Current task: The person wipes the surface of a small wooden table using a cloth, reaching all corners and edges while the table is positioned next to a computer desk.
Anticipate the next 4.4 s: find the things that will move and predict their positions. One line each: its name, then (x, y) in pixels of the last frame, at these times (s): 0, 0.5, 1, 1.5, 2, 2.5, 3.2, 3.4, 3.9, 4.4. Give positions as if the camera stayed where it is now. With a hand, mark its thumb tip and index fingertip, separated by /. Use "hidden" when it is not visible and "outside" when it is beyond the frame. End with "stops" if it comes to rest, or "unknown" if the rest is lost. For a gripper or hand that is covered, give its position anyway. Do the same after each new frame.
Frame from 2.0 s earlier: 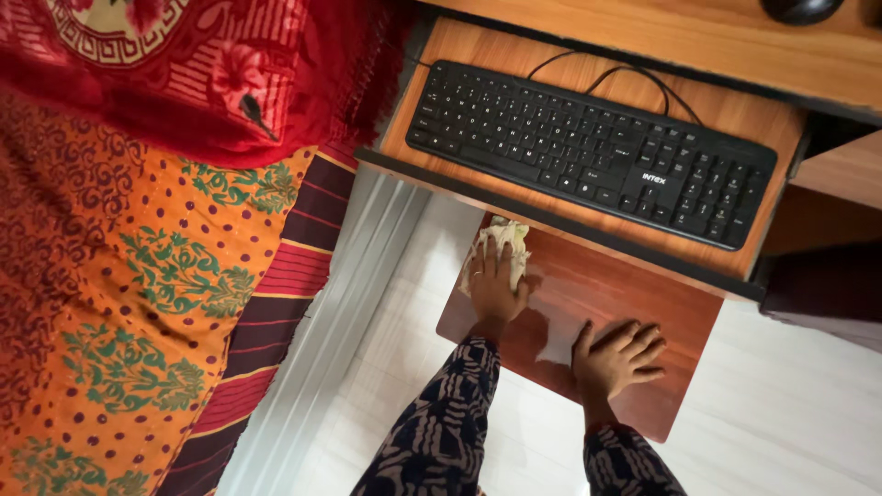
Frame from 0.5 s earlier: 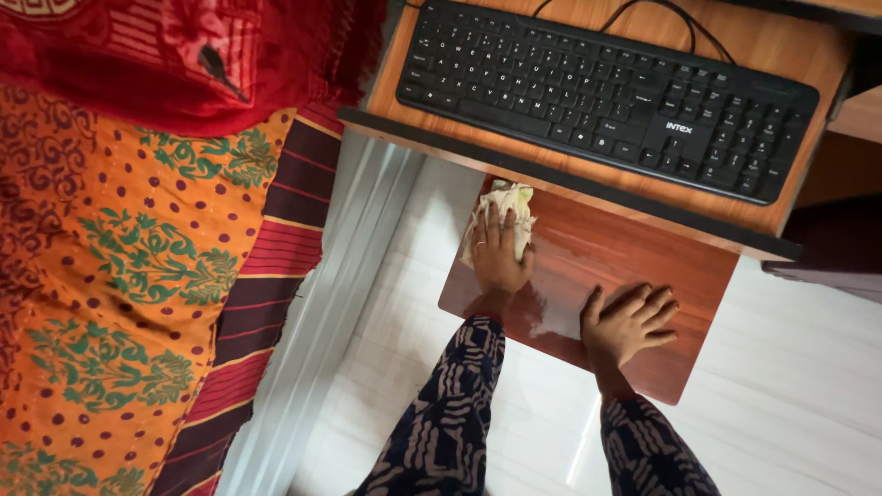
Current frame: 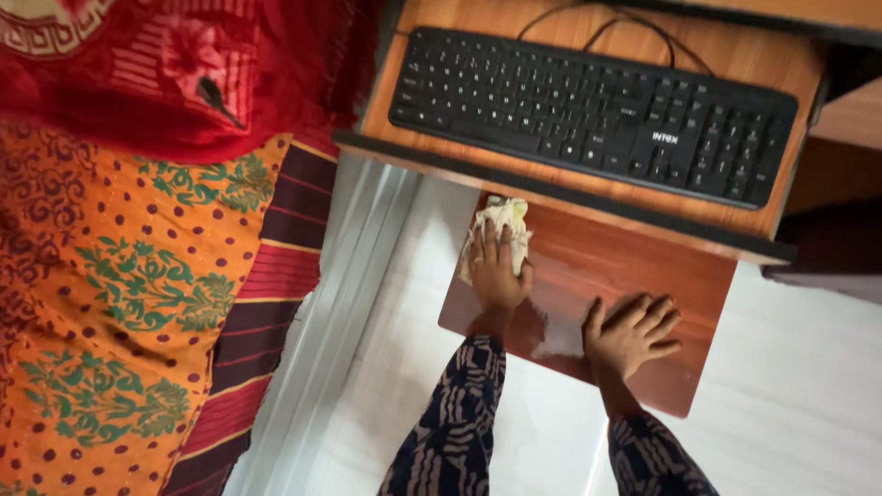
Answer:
pale yellow cleaning cloth: (498, 236) (496, 235) (496, 233) (502, 227) (535, 244) (587, 262) (612, 260) (618, 255) (622, 262) (686, 298)
left hand: (523, 265)/(505, 227) (521, 263)/(503, 226) (521, 261)/(504, 225) (527, 257)/(511, 221) (564, 276)/(548, 241) (616, 298)/(606, 257) (636, 291)/(626, 253) (641, 291)/(633, 253) (649, 292)/(639, 258) (670, 350)/(637, 337)
right hand: (598, 303)/(650, 296) (596, 301)/(649, 294) (593, 300)/(645, 296) (595, 301)/(646, 297) (603, 298)/(655, 294) (621, 308)/(667, 304) (645, 312)/(691, 300) (652, 333)/(690, 305) (665, 353)/(687, 314) (700, 340)/(744, 309)

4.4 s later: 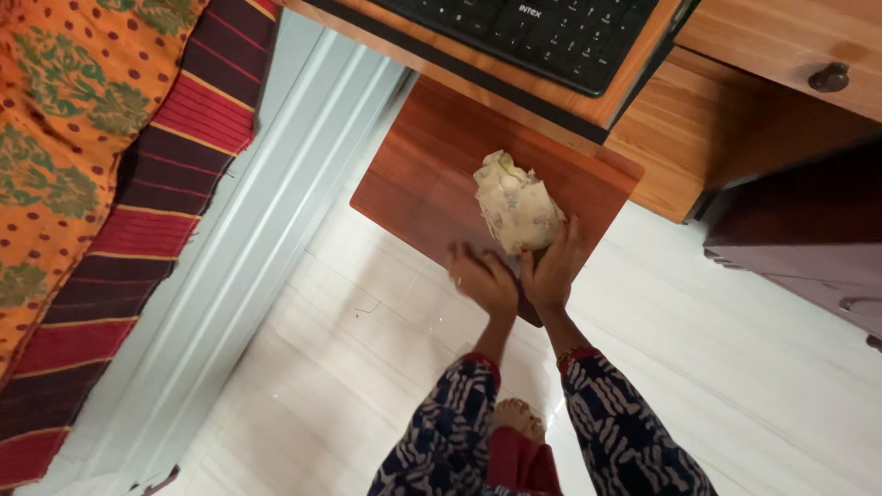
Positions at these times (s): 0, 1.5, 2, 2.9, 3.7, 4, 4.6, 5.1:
pale yellow cleaning cloth: (518, 204) (513, 198) (516, 234) (561, 195) (572, 206) (601, 148) (610, 159) (586, 158)
left hand: (495, 248)/(473, 238) (495, 286)/(513, 282) stops
right hand: (527, 247)/(564, 218) (535, 237)/(534, 209) (522, 261)/(504, 245) (560, 223)/(553, 200) (579, 237)/(555, 225) (598, 178)/(582, 154) (594, 183)/(596, 154) (573, 180)/(567, 153)

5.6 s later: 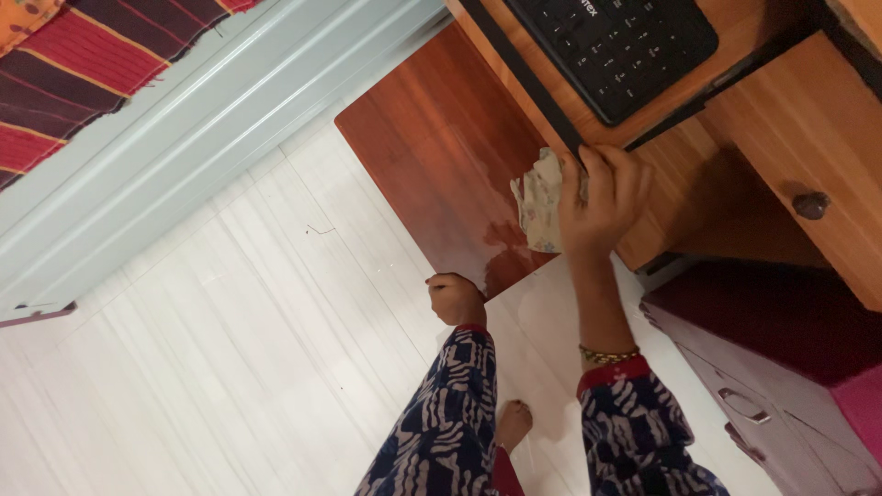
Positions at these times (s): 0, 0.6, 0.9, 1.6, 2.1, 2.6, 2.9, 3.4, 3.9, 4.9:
pale yellow cleaning cloth: (549, 201) (549, 201) (545, 193) (505, 185) (496, 174) (492, 161) (490, 164) (481, 162) (481, 161) (480, 151)
left hand: (428, 278)/(451, 279) (424, 278)/(444, 281) (423, 281)/(443, 284) (462, 205)/(435, 172) (459, 200)/(431, 168) (460, 197)/(430, 165) (458, 200)/(428, 165) (451, 197)/(422, 164) (448, 196)/(422, 164) (449, 185)/(422, 154)
right hand: (572, 152)/(591, 148) (592, 162)/(620, 145) (534, 216)/(556, 181) (490, 211)/(494, 185) (482, 198)/(482, 170) (472, 186)/(473, 149) (471, 193)/(477, 163) (469, 192)/(475, 163) (469, 192)/(475, 163) (470, 181)/(476, 152)

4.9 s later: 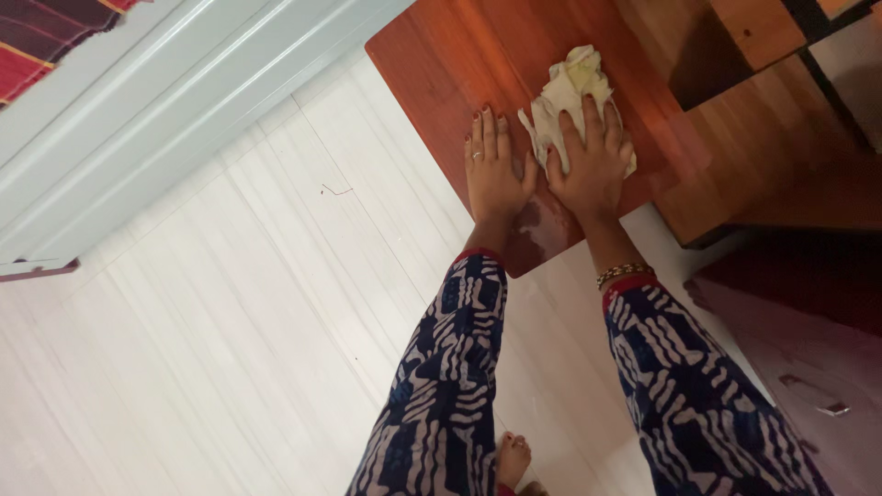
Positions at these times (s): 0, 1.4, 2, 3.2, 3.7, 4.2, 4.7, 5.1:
pale yellow cleaning cloth: (579, 112) (575, 98) (587, 119) (545, 91) (537, 53) (460, 50) (414, 13) outside
left hand: (530, 153)/(499, 115) (526, 141)/(495, 103) (507, 145)/(493, 108) (512, 143)/(496, 106) (512, 156)/(493, 119) (509, 153)/(490, 115) (510, 147)/(481, 120) (504, 128)/(486, 94)
right hand: (554, 149)/(566, 114) (554, 137)/(564, 103) (563, 152)/(572, 119) (534, 119)/(526, 91) (513, 91)/(506, 62) (461, 83)/(438, 69) (411, 59)/(378, 33) outside

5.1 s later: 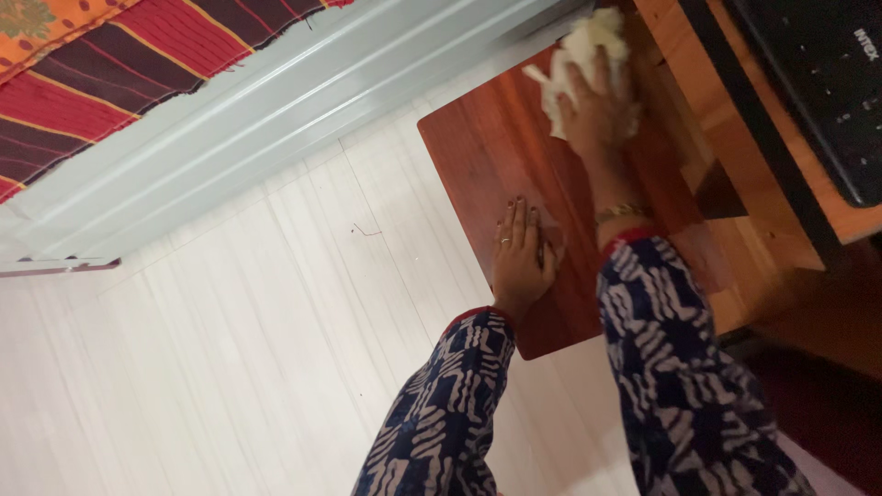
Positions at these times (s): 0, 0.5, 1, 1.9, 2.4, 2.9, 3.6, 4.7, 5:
pale yellow cleaning cloth: (588, 77) (595, 191) (597, 191) (621, 183) (676, 229) (667, 227) (646, 228) (641, 222) (638, 221)
right hand: (562, 102)/(569, 68) (575, 228)/(574, 198) (580, 229)/(578, 198) (604, 213)/(613, 183) (650, 258)/(660, 230) (637, 250)/(653, 223) (610, 240)/(631, 216) (605, 236)/(625, 213) (603, 233)/(621, 209)

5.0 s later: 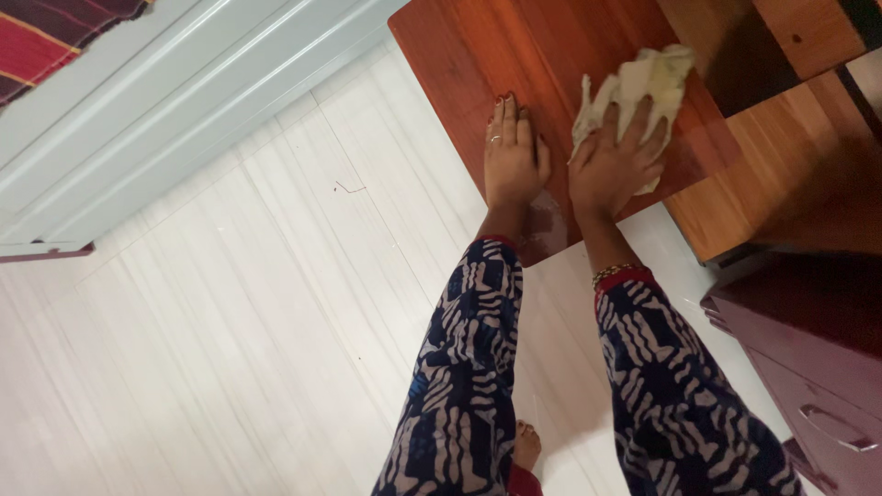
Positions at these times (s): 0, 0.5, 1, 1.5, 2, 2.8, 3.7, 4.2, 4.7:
pale yellow cleaning cloth: (631, 113) (573, 132) (630, 113) (638, 123) (588, 176) (629, 126) (635, 115) stops
left hand: (537, 138)/(524, 108) (526, 136)/(522, 108) (539, 136)/(531, 107) (549, 169)/(531, 132) (565, 154)/(519, 127) (570, 231)/(533, 117) (577, 228)/(537, 107) (567, 231)/(533, 112) (567, 224)/(534, 112)
right hand: (594, 134)/(612, 103) (577, 170)/(564, 142) (598, 148)/(617, 109) (610, 168)/(620, 129) (598, 217)/(576, 186) (600, 236)/(605, 126) (604, 236)/(607, 111) stops

